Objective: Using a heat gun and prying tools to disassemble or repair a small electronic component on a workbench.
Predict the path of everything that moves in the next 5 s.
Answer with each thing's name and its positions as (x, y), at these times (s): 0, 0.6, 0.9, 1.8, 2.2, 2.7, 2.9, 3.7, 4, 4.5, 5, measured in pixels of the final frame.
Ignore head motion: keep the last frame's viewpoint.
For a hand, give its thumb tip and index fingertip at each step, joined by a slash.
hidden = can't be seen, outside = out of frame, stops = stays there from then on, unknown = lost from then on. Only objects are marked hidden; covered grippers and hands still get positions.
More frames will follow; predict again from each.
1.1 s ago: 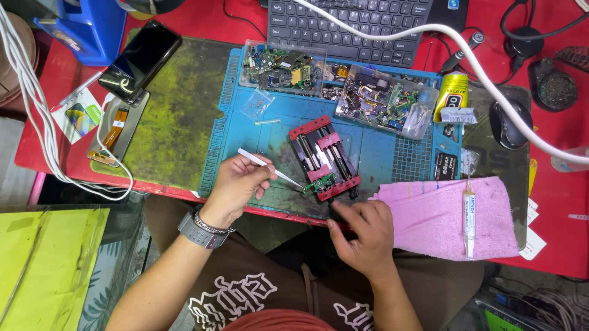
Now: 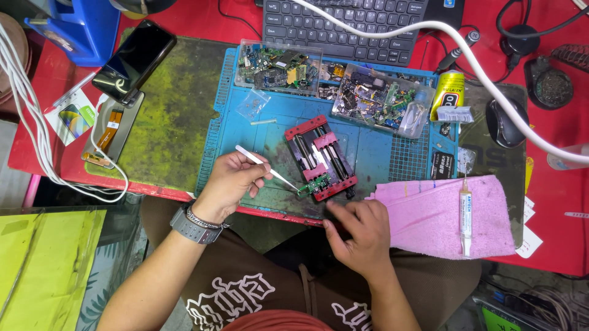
left hand: (268, 167)/(269, 166) (267, 166)/(267, 163) (268, 167)/(267, 162) (271, 163)/(269, 158) (271, 161)/(269, 156) (274, 159)/(272, 155) stops
right hand: (325, 219)/(328, 209) (326, 217)/(328, 207) (324, 219)/(328, 208) (324, 218)/(326, 208) (325, 219)/(327, 208) (324, 218)/(329, 204) (324, 219)/(329, 204) (328, 206)/(340, 202) (336, 204)/(349, 193) (331, 205)/(353, 188) (327, 207)/(353, 188)

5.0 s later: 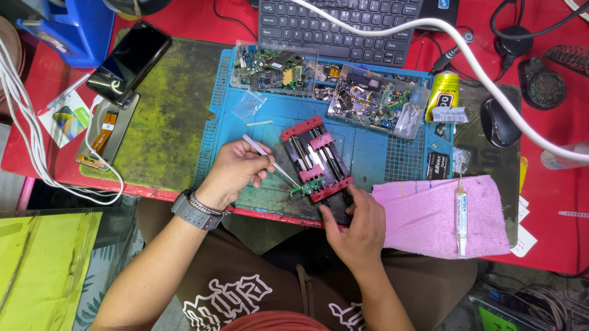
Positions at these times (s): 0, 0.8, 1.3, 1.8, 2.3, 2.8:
right hand: (323, 207)/(349, 188) (322, 206)/(334, 206) stops

